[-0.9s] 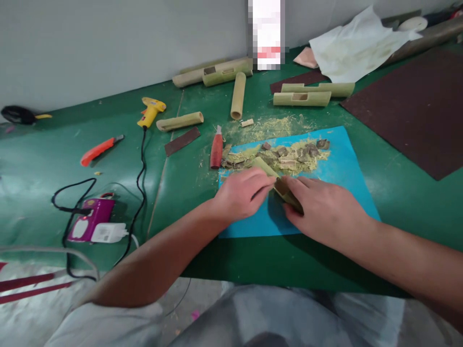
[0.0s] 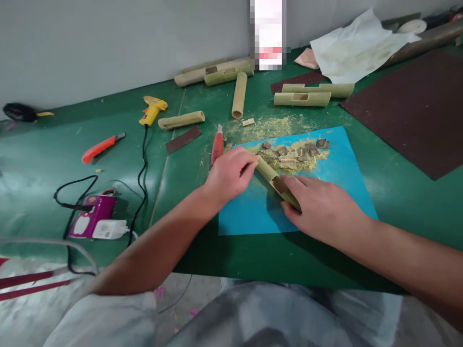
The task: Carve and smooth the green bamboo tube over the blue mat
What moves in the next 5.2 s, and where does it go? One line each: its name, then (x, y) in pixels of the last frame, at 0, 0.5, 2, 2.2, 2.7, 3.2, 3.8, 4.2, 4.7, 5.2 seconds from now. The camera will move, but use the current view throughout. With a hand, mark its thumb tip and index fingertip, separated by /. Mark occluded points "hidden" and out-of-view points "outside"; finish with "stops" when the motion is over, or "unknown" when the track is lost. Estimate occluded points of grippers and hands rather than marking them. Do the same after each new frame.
small folded piece of dark sandpaper: (244, 170) (246, 171) (247, 176) (245, 170) (245, 170) (245, 172) (244, 171) (243, 171) (250, 178) (261, 192)
right hand: (288, 200)/(281, 188) (288, 201)/(282, 191) (287, 201)/(280, 187) (288, 201)/(281, 187) (287, 202)/(280, 187) (284, 202)/(284, 192) (287, 198)/(288, 193) (289, 200)/(291, 198) stops

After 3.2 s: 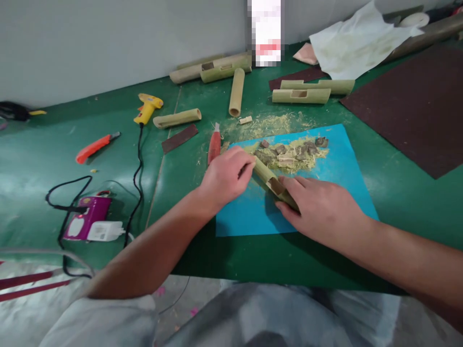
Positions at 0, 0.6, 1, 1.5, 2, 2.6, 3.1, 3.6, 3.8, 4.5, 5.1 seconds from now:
small folded piece of dark sandpaper: (242, 171) (241, 170) (241, 170) (248, 177) (258, 191) (243, 169) (242, 167) (241, 166) (242, 168) (241, 167) (248, 176)
left hand: (255, 165)/(256, 169) (253, 163)/(257, 165) (255, 166)/(258, 170) (260, 170)/(261, 174) (264, 172)/(265, 176) (262, 170)/(261, 178) (261, 170)/(261, 177) stops
right hand: (283, 201)/(282, 191) (286, 197)/(286, 192) (288, 199)/(290, 197) stops

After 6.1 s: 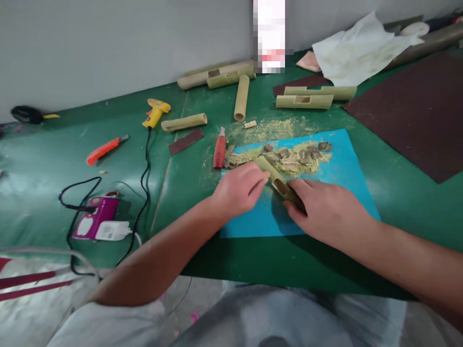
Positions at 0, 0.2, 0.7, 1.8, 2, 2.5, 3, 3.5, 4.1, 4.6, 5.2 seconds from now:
small folded piece of dark sandpaper: (255, 187) (250, 177) (254, 183) (245, 168) (249, 175) (247, 171) (254, 181) (249, 173) (258, 186) (259, 191) (248, 167)

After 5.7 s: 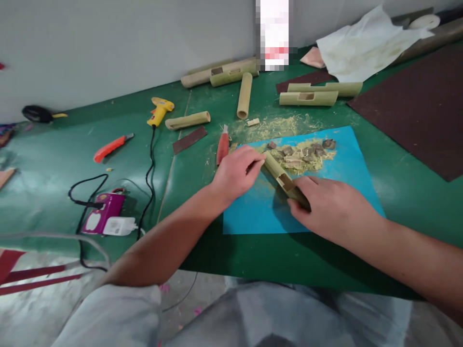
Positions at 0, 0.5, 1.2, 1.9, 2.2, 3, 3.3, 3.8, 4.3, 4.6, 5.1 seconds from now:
small folded piece of dark sandpaper: (251, 167) (249, 168) (258, 180) (253, 168) (260, 181) (249, 169) (248, 167) (258, 177) (262, 187) (257, 177) (260, 180)
left hand: (269, 170)/(271, 172) (266, 170)/(270, 172) (270, 171)/(273, 174) (264, 163)/(266, 166) (272, 173)/(274, 176) (260, 162)/(262, 167) (263, 165)/(265, 168) (267, 167)/(269, 171) (267, 169)/(270, 172) (267, 169)/(270, 171) (273, 173)/(274, 178)
right hand: (296, 199)/(299, 199) (295, 200)/(298, 200) (298, 198)/(301, 200) (298, 199)/(301, 198) (298, 197)/(302, 200) (292, 198)/(295, 192) (295, 197)/(290, 189) (295, 198)/(292, 190) (293, 195)/(294, 192) stops

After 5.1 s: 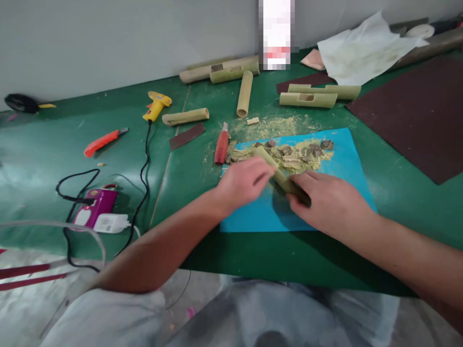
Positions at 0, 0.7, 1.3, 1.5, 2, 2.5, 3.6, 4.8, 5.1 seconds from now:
small folded piece of dark sandpaper: (259, 178) (258, 181) (247, 163) (258, 177) (255, 170) (263, 186) (254, 168) (267, 192) (263, 189)
left hand: (272, 172)/(273, 177) (270, 175)/(270, 179) (256, 155)/(260, 155) (269, 172)/(272, 173) (270, 170)/(273, 172) (270, 170)/(273, 171) (270, 170)/(270, 174) (274, 177)/(276, 180) (273, 177)/(275, 179)

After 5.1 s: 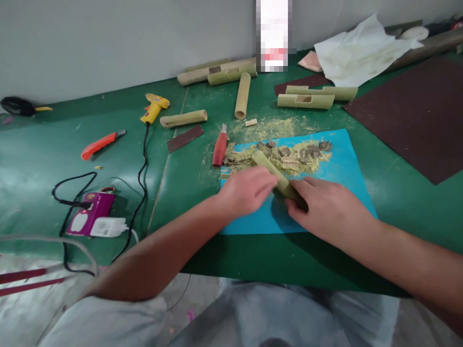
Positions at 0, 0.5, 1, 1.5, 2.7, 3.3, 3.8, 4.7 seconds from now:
small folded piece of dark sandpaper: (262, 190) (268, 201) (258, 185) (250, 167) (252, 166) (255, 171) (265, 194) (260, 188)

